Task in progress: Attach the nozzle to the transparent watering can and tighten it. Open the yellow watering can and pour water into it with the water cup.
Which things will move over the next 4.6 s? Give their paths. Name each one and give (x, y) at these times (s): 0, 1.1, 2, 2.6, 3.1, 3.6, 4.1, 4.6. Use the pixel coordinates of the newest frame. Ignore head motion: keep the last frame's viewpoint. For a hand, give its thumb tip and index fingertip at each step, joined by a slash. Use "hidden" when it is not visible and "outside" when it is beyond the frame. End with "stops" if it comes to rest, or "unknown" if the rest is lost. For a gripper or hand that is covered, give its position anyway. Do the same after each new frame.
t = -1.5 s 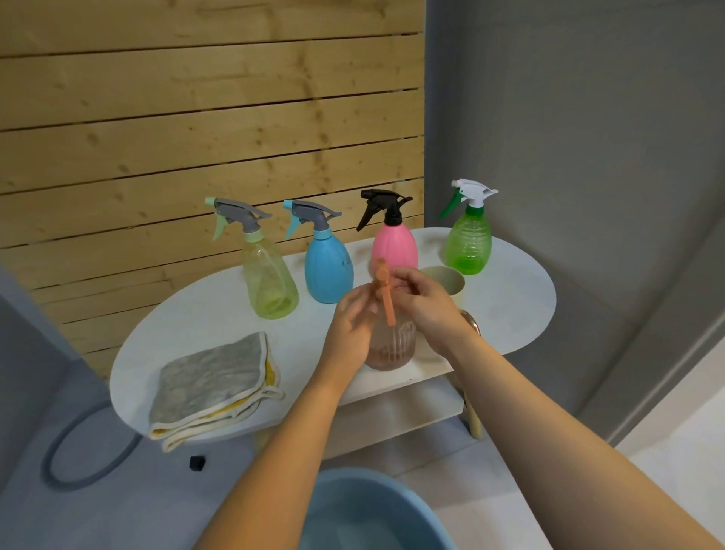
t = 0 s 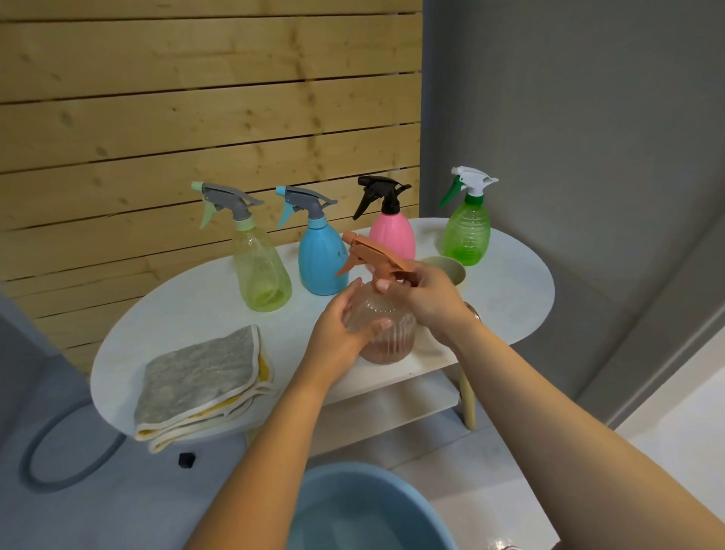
transparent spray bottle with orange nozzle: (384, 316) (343, 308) (180, 293) (180, 288) (176, 293) stops
yellow translucent bottle: (261, 272) (261, 272) (261, 272) (256, 262) (304, 346) (366, 427) (401, 421) (377, 414)
grey and pale yellow spray nozzle: (227, 200) (227, 200) (227, 200) (226, 200) (212, 258) (254, 412) (282, 412) (269, 403)
left hand: (389, 320)/(360, 278) (366, 326)/(322, 279) (200, 300)/(162, 279) (193, 280)/(155, 285) (208, 270)/(148, 237) (249, 383)/(238, 379) (272, 424)/(274, 388) (283, 416)/(263, 368)
right hand: (377, 283)/(376, 275) (353, 269)/(345, 260) (201, 274)/(191, 275) (234, 265)/(278, 238) (270, 348)/(293, 301) (337, 453)/(322, 374) (362, 450)/(336, 379) (349, 446)/(323, 371)

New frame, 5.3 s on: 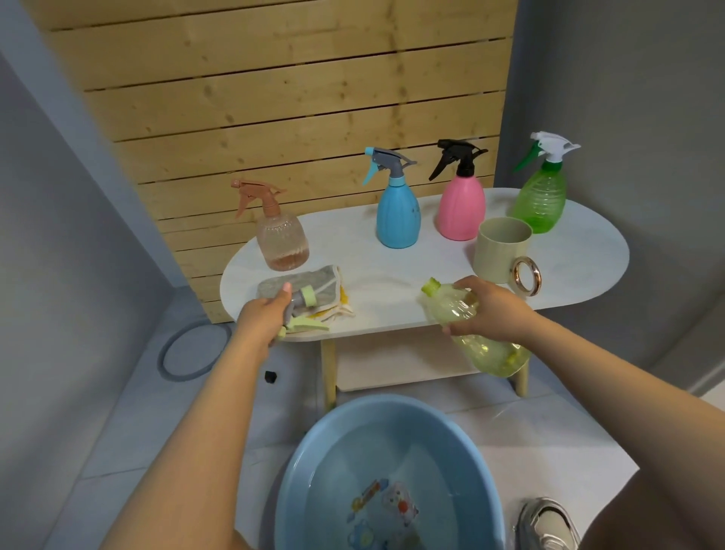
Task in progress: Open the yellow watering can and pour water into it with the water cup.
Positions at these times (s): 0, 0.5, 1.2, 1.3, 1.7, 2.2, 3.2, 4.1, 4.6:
yellow translucent bottle: (476, 330) (459, 330) (444, 326) (441, 331) (433, 330) (424, 325) (354, 489) (352, 499) (363, 496)
grey and pale yellow spray nozzle: (297, 306) (342, 295) (371, 291) stops
beige mug with gold ring handle: (502, 248) (502, 248) (502, 248) (502, 248) (502, 248) (501, 252) (411, 449) (404, 488) (388, 442)
left hand: (289, 279)/(294, 312) (334, 283)/(327, 285) (408, 290)/(410, 289) (418, 292)/(424, 287) (448, 290)/(429, 279) (425, 263)/(416, 265) (377, 465)/(344, 439) (375, 494)/(342, 471) (388, 493)/(357, 470)
right hand: (442, 329)/(452, 282) (424, 325)/(438, 281) (421, 322)/(431, 277) (420, 328)/(433, 284) (497, 274)/(504, 264) (529, 250)/(520, 278) (420, 442)/(442, 464) (415, 477)/(434, 497) (403, 443)/(432, 454)

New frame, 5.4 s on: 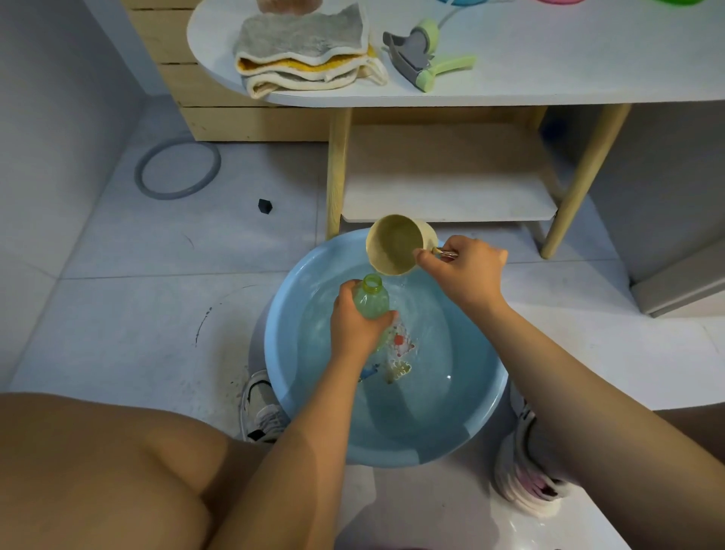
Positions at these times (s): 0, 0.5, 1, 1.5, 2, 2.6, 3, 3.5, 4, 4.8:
yellow translucent bottle: (373, 311) (373, 309) (373, 310) (372, 311) (375, 311) (375, 312) (375, 313) (376, 311) (377, 311) (356, 325)
beige mug with gold ring handle: (400, 244) (402, 242) (402, 238) (403, 234) (402, 231) (400, 230) (395, 231) (393, 229) (392, 229) (427, 304)
left hand: (398, 307)/(364, 281) (399, 307)/(363, 281) (398, 307)/(363, 282) (396, 308)/(363, 282) (397, 306)/(364, 280) (396, 307)/(363, 281) (396, 309)/(364, 282) (398, 305)/(364, 280) (400, 305)/(365, 282) (377, 313)/(348, 298)
right hand: (418, 245)/(452, 265) (413, 244)/(450, 262) (414, 241)/(449, 259) (416, 240)/(446, 256) (411, 242)/(442, 253) (410, 244)/(441, 251) (408, 249)/(438, 250) (408, 249)/(437, 249) (409, 250)/(439, 250) (428, 318)/(436, 320)

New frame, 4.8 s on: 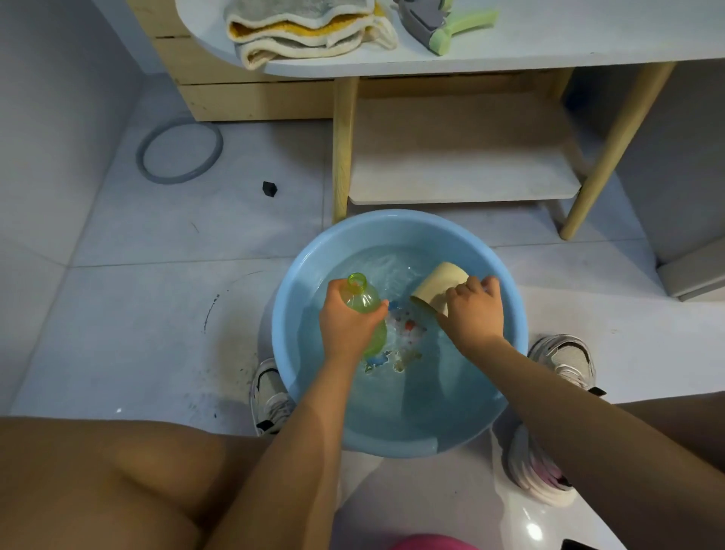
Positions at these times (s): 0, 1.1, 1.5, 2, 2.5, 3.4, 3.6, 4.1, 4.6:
yellow translucent bottle: (365, 314) (378, 316) stops
beige mug with gold ring handle: (439, 290) (405, 240) (402, 240) (403, 236) (405, 228) (401, 224) (400, 223) (395, 221) (387, 221)
left hand: (387, 301)/(357, 286) (408, 305)/(376, 283) (410, 301)/(378, 279) (410, 299)/(374, 278) stops
right hand: (440, 305)/(449, 307) (428, 241)/(467, 258) (422, 243)/(458, 258) (421, 244)/(456, 256) (421, 238)/(453, 247) (415, 240)/(450, 245) (415, 239)/(450, 241) (410, 241)/(447, 238) (405, 244)/(440, 237)

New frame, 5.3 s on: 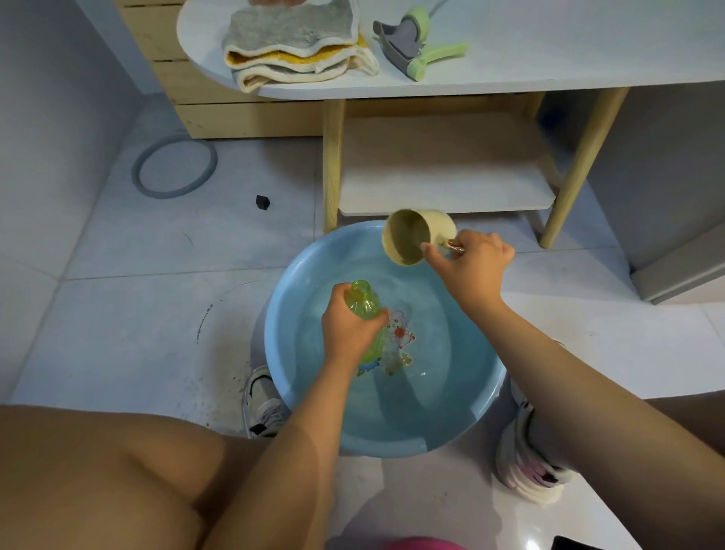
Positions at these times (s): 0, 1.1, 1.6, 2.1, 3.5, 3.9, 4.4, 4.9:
yellow translucent bottle: (365, 319) (360, 324) (368, 319) (367, 319) (367, 318) (368, 317) (367, 317) (367, 298)
beige mug with gold ring handle: (417, 236) (407, 268) (382, 241) (379, 240) (367, 232) (363, 232) (368, 231) (430, 230)
left hand: (390, 309)/(360, 290) (384, 313)/(354, 294) (394, 309)/(362, 289) (393, 306)/(360, 286) (392, 306)/(358, 285) (391, 305)/(356, 283) (393, 304)/(358, 282) (395, 287)/(363, 265)
right hand: (422, 239)/(447, 254) (425, 268)/(459, 279) (397, 248)/(431, 254) (391, 252)/(424, 252) (384, 252)/(417, 244) (385, 253)/(412, 245) (387, 255)/(415, 246) (438, 216)/(476, 243)

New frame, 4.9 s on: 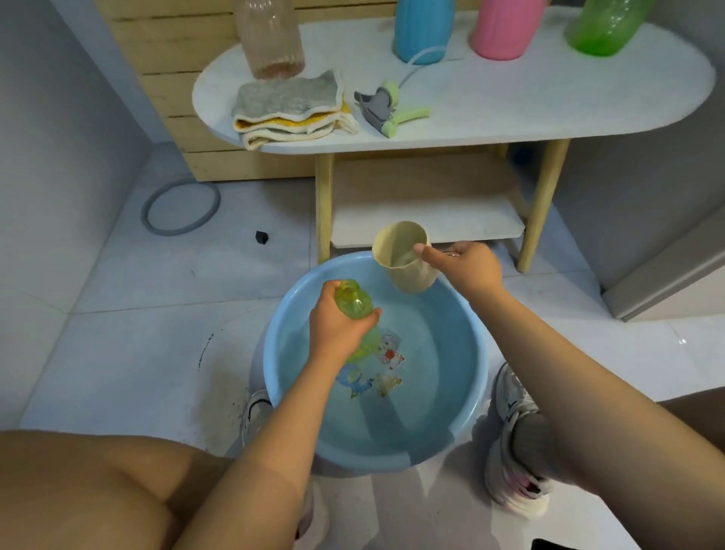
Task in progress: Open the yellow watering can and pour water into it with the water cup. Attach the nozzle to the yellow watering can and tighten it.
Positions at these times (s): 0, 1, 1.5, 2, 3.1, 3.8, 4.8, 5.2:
yellow translucent bottle: (357, 318) (469, 61) (488, 54) (481, 64) stops
grey and pale yellow spray nozzle: (382, 109) (382, 109) (382, 109) hidden outside outside outside outside
beige mug with gold ring handle: (406, 255) outside outside outside stops
left hand: (381, 307)/(352, 288) outside outside (427, 104)/(402, 63) outside outside outside outside
right hand: (415, 243)/(449, 265) (600, 52)/(584, 82) (590, 48)/(585, 68) (535, 27)/(544, 12) outside outside outside outside

